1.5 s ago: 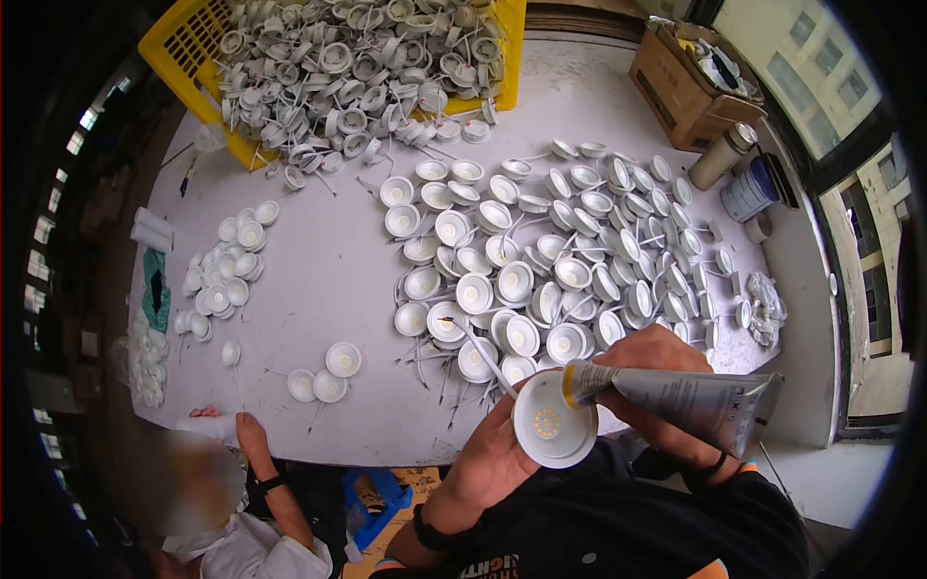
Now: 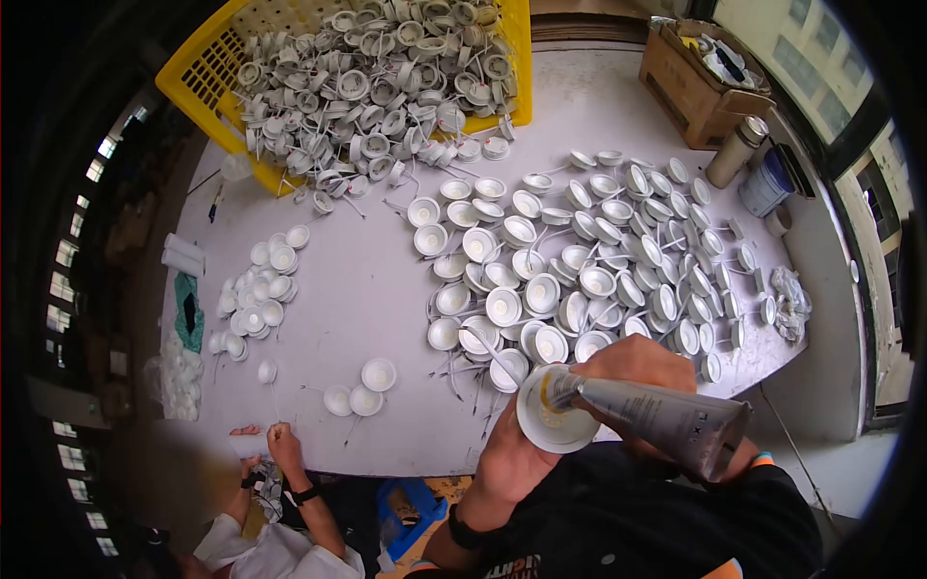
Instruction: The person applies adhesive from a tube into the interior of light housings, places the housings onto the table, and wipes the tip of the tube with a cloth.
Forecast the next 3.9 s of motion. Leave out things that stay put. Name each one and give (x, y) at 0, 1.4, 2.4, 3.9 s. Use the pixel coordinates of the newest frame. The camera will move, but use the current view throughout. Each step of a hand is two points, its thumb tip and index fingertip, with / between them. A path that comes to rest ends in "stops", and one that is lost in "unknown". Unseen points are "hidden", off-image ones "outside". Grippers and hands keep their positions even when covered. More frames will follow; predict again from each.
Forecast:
silver adhesive tube: (655, 415) (675, 356) (675, 340) (676, 377)
white round light housing: (558, 410) (379, 433) stops
white round light housing: (445, 334) (445, 334) (396, 342) (550, 392)
left hand: (508, 413)/(550, 374) (374, 445)/(373, 440) (403, 349)/(402, 345) (519, 395)/(564, 366)
right hand: (592, 410)/(579, 385) (620, 369)/(620, 352) (623, 353)/(621, 337) (601, 384)/(600, 363)

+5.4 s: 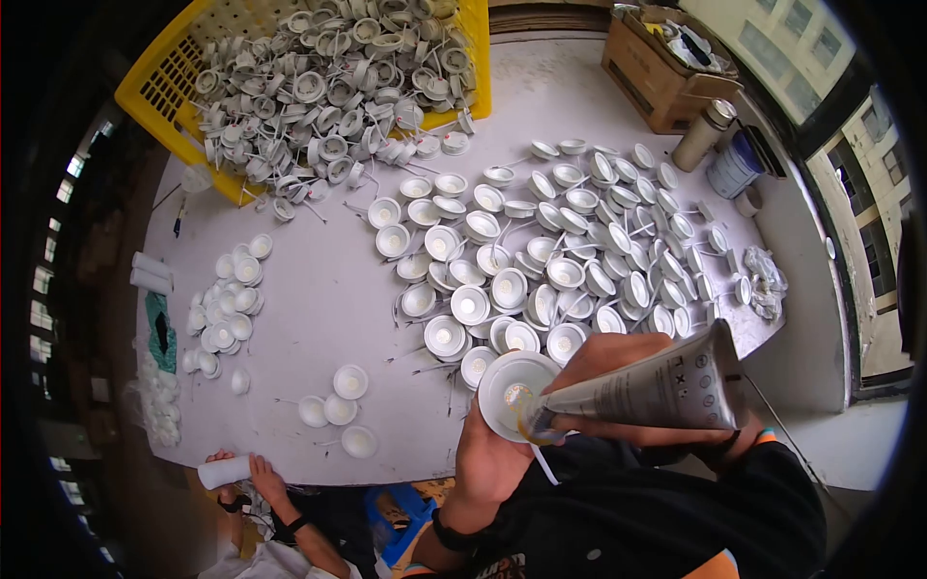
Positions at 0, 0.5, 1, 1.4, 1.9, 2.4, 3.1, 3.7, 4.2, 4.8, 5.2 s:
silver adhesive tube: (649, 392) (635, 357) (637, 348) (643, 336) (638, 310) (658, 325) (668, 344) (645, 335) (535, 343) (508, 378) (499, 377)
white round light housing: (520, 395) (503, 396) (394, 417) (370, 409) stops
white round light housing: (445, 336) (445, 336) (445, 336) (445, 336) (444, 336) (421, 336) (469, 376) (456, 374) (453, 413) (446, 415) (445, 408)
left hand: (470, 396)/(517, 367) (460, 391)/(508, 356) (376, 422)/(396, 415) (410, 401)/(377, 398) (435, 336)/(423, 330) (427, 337)/(422, 330) (461, 367)/(464, 361) (449, 371)/(448, 362) (447, 408)/(441, 389) (438, 409)/(434, 383) (431, 406)/(430, 380)
right hand: (574, 430)/(566, 397) (559, 365)/(556, 352) (580, 370)/(580, 339) (588, 354)/(587, 337) (585, 324)/(587, 313) (601, 340)/(601, 327) (613, 362)/(611, 342) (596, 356)/(590, 339) (491, 351)/(482, 333) (453, 387)/(455, 327) (455, 379)/(453, 327)

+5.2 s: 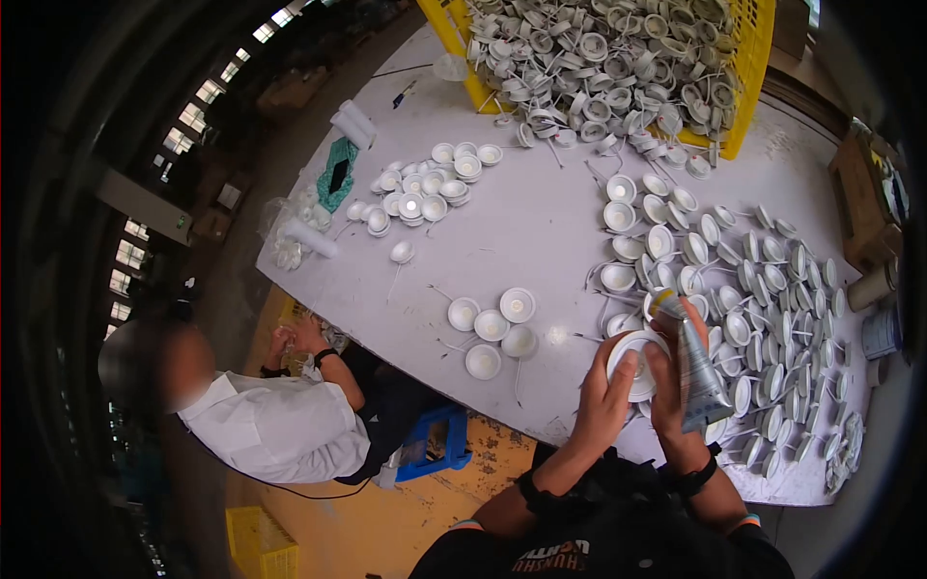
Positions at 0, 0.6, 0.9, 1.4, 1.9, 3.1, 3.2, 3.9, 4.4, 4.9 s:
silver adhesive tube: (694, 365) (701, 373) (767, 379) (787, 390) (783, 388) (779, 423) (778, 411) (794, 397) (762, 448) (800, 527)
white round light housing: (639, 366) (632, 367) (633, 369) (680, 373) hidden (684, 373) (682, 372) (518, 350) (430, 333) hidden
left hand: (634, 357)/(634, 338) (627, 354)/(629, 342) (614, 353)/(636, 346) (645, 366)/(667, 339) unknown
right hand: (660, 347)/(685, 305) (663, 352)/(690, 312) (725, 361)/(736, 324) (735, 376)/(742, 349) (733, 374)/(740, 347) (746, 419)/(743, 384) (726, 413)/(728, 392) (751, 393)/(752, 382) (750, 439)/(749, 426) (801, 509)/(797, 502)

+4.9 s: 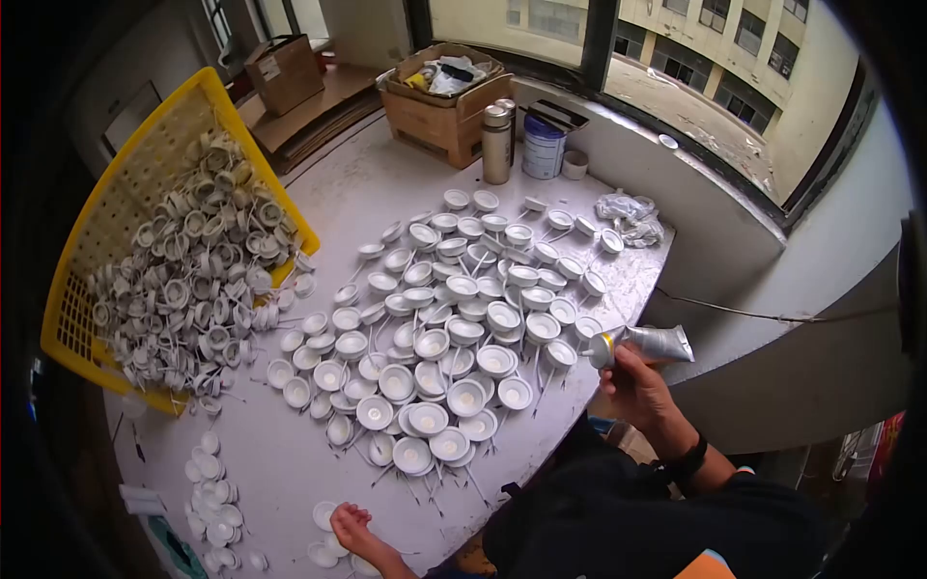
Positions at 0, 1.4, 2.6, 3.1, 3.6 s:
silver adhesive tube: (646, 345) (673, 203) (676, 203) (676, 202) (696, 195)
crumpled white cloth: (630, 219) (633, 199) (634, 216) (634, 226) (625, 229)
left hand: (340, 512)/(348, 507) (639, 191)/(636, 192) (640, 194)/(638, 197) (639, 202)/(638, 200) (632, 198)/(631, 195)
right hand: (621, 348)/(613, 347) (659, 199)/(654, 205) (659, 199)/(656, 203) (660, 199)/(657, 198) (673, 191)/(674, 187)

